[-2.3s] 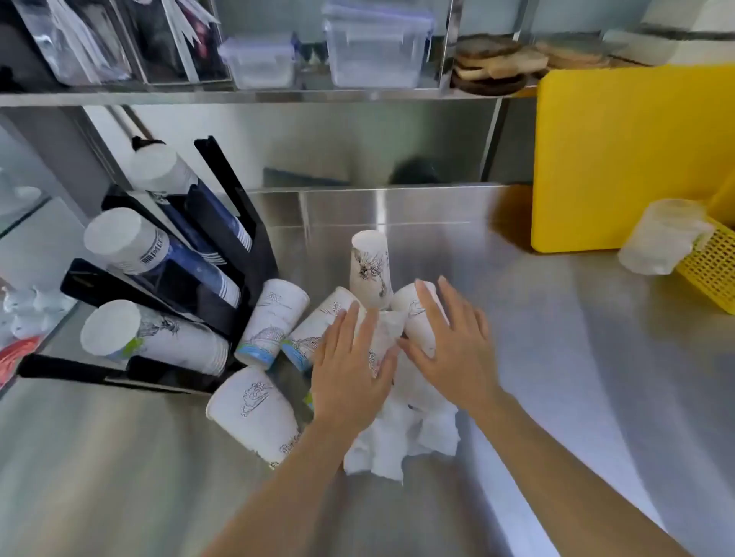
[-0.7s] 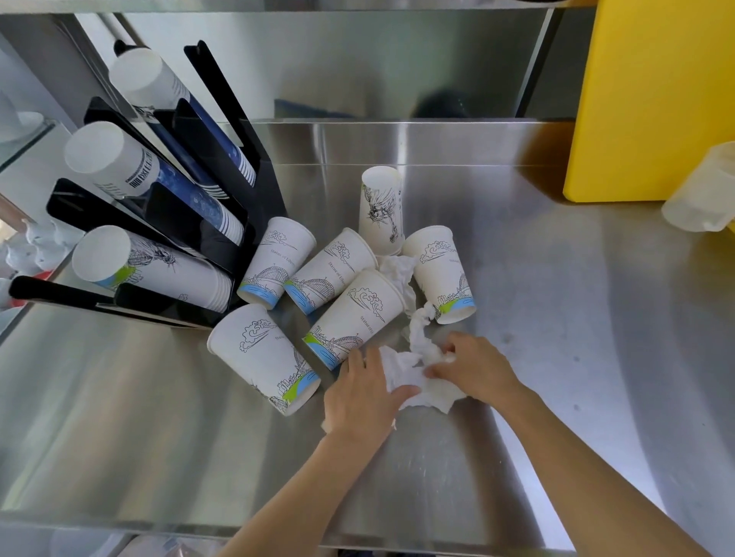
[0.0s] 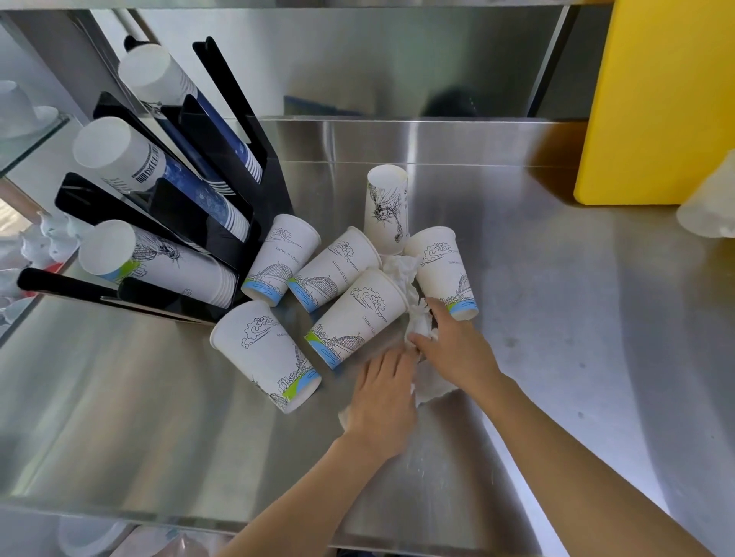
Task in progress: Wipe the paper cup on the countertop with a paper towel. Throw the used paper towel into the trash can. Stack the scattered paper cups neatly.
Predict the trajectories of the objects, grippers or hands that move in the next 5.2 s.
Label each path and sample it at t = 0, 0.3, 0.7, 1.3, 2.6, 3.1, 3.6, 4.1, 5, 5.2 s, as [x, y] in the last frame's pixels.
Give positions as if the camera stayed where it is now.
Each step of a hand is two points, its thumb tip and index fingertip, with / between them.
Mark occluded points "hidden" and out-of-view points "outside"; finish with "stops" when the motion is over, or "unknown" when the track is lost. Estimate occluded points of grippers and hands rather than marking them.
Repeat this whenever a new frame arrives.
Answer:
large white paper towel: [420, 388] [398, 397] [402, 399] [404, 387] outside outside outside outside hidden hidden
twisted white paper towel: [419, 325] [417, 322] [416, 248] [406, 255] outside outside outside outside hidden hidden
small crumpled paper towel: [401, 271] [401, 271] [401, 271] [401, 271] outside outside outside outside hidden hidden
left hand: [411, 389]/[414, 356] [424, 394]/[415, 389] [390, 396]/[397, 390] [390, 383]/[394, 371] outside outside outside outside [297, 341]/[284, 284] [362, 307]/[335, 270]
right hand: [409, 334]/[425, 305] [421, 332]/[426, 331] [416, 264]/[409, 226] [388, 258]/[404, 267] outside outside outside outside [290, 334]/[313, 241] [355, 302]/[385, 234]

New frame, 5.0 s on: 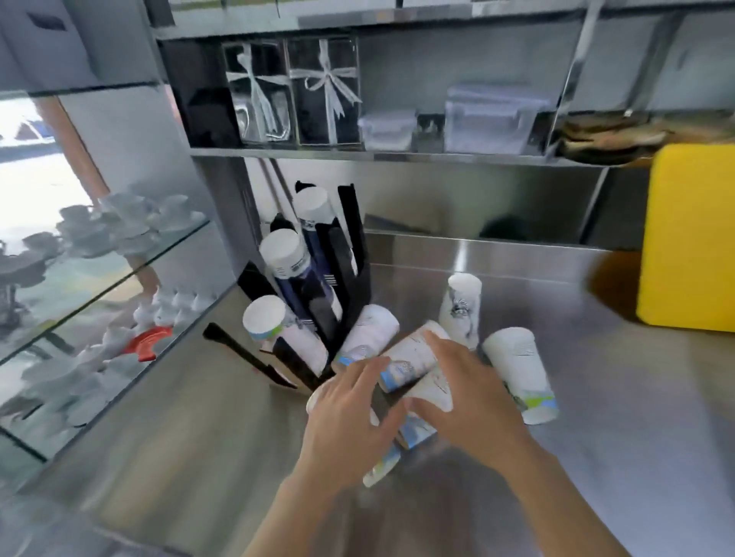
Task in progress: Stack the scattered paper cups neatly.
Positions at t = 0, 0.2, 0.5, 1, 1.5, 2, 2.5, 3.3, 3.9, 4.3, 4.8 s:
paper cup with green and blue band: [425, 402] [425, 402] [442, 399] [471, 386] [474, 383] [474, 394] stops
paper cup with green and blue band: [521, 373] [521, 373] [521, 373] [521, 373] [521, 373] [521, 373] [538, 358] [531, 276] [481, 355] stops
paper cup with green and blue band: [373, 459] [373, 459] [373, 459] [373, 459] [373, 459] [373, 459] [373, 459] [373, 459] [373, 459] [373, 459] [351, 428]
left hand: [413, 400]/[396, 356] [457, 384]/[429, 351] [454, 374]/[435, 382] [457, 344]/[464, 349] [449, 340]/[456, 346] [545, 300]/[519, 292] [538, 322]/[520, 320] [504, 221]/[514, 228] [458, 337]/[457, 332] [383, 344]/[388, 340] [304, 411]/[340, 421]
right hand: [401, 396]/[422, 324] [447, 380]/[472, 327] [450, 387]/[474, 371] [464, 400]/[492, 351] [474, 408]/[505, 337] [521, 351]/[557, 330] [519, 368]/[550, 345] [495, 314]/[564, 233] [477, 363]/[487, 327] [411, 350]/[410, 325] [340, 428]/[367, 356]

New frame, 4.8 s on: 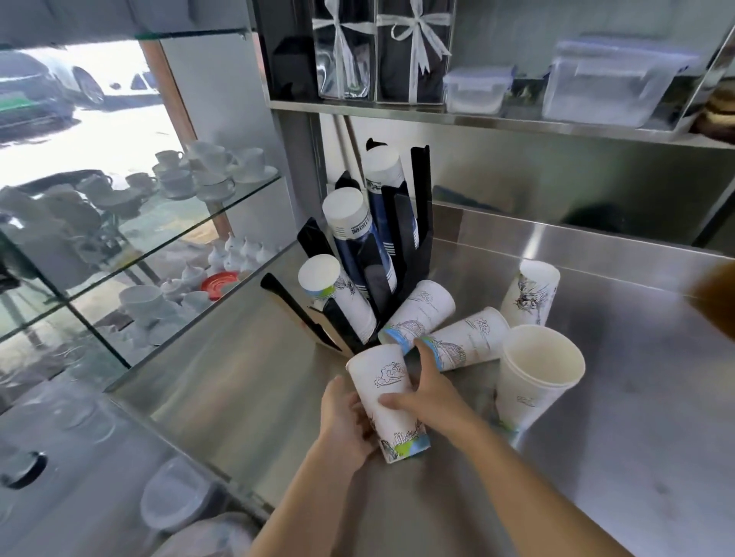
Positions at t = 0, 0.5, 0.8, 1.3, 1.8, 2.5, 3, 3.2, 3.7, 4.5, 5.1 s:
paper cup with green and blue band: [388, 402] [498, 291] [604, 278] [549, 352] [544, 350] [544, 350] [544, 350] [544, 350] hidden hidden hidden
paper cup with blue band: [465, 340] [465, 340] [465, 340] [465, 340] [479, 331] [480, 336] [516, 222] [547, 222] [559, 314] [545, 354] [545, 354]
left hand: [344, 375]/[377, 392] [441, 223]/[477, 234] [552, 217]/[575, 230] [505, 335]/[533, 332] [484, 324]/[481, 316] [479, 353]/[464, 310] [536, 246]/[497, 198] [547, 178]/[526, 171] [546, 262]/[577, 264] [462, 300]/[451, 285] [436, 334]/[405, 305]
right hand: [377, 399]/[415, 332] [467, 321]/[532, 237] [549, 315]/[633, 247] [550, 372]/[560, 336] [570, 315]/[561, 316] [506, 340]/[506, 336] [542, 203]/[540, 203] [564, 193]/[561, 195] [560, 313]/[559, 316] [502, 285]/[505, 284] [438, 303]/[440, 295]

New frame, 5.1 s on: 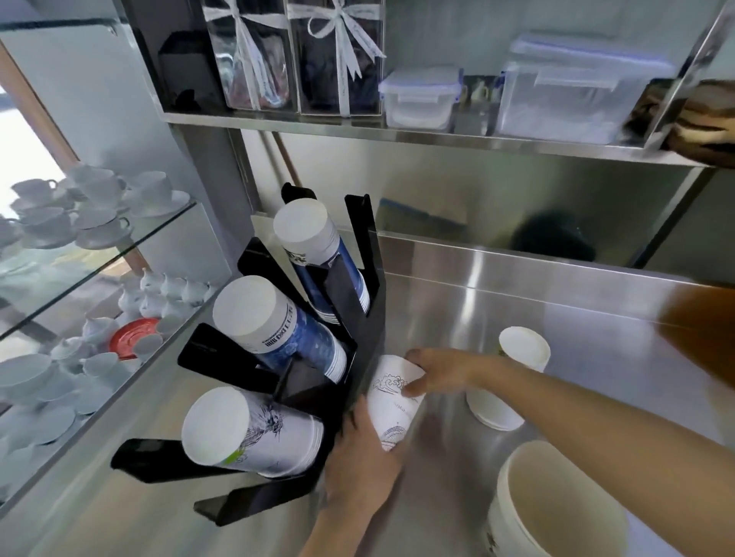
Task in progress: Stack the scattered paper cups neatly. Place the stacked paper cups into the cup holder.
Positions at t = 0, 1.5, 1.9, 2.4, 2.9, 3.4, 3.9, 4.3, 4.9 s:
paper cup with green and blue band: [505, 531] [505, 531] [520, 505] [513, 398] [557, 263] [520, 350] [503, 365] [502, 361] [477, 260]
paper cup with blue band: [393, 400] [553, 441] [570, 420] [615, 398] hidden hidden hidden hidden hidden
paper cup with black drawing: [509, 377] [509, 377] [509, 377] [509, 377] [509, 377] [509, 377] [509, 377] [518, 425] [488, 468]
left hand: [403, 434]/[360, 391] [528, 461]/[569, 462] [503, 489]/[522, 494] [506, 509]/[476, 377] [618, 288]/[567, 213] [565, 359]/[524, 315] [450, 347]/[437, 342] [473, 356]/[504, 364] [409, 266]/[448, 266]
right hand: [401, 390]/[402, 373] outside/[545, 490] [571, 521]/[585, 470] [615, 413]/[629, 364] [597, 294]/[550, 291] [548, 339]/[515, 338] [566, 370]/[567, 363] [528, 367]/[494, 359] [515, 286]/[469, 268]

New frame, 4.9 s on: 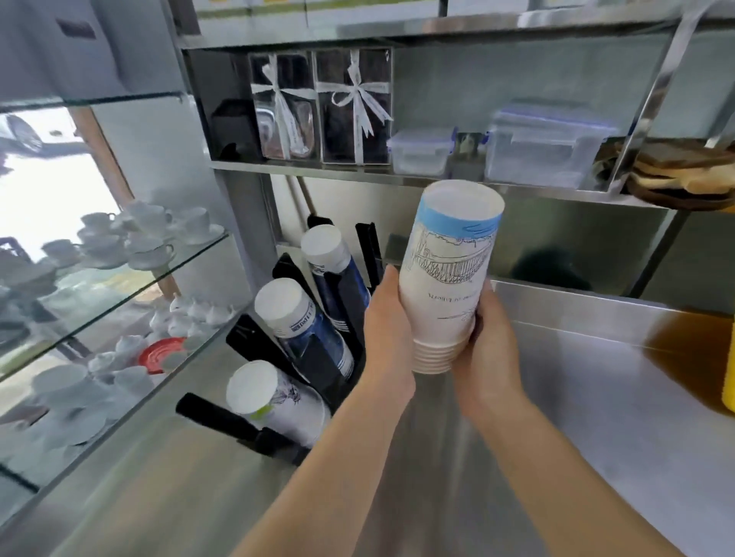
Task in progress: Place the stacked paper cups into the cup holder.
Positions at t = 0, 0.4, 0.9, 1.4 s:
paper cup with green and blue band: [448, 264] [281, 260] [233, 331] [227, 380]
paper cup with black drawing: [432, 368] [188, 451] [150, 482] hidden
left hand: [399, 268]/[427, 269] [220, 275]/[259, 273] [188, 326]/[227, 324] [192, 323]/[231, 336]
right hand: [473, 281]/[440, 268] [317, 280]/[281, 266] [260, 319]/[231, 314] [221, 343]/[216, 337]

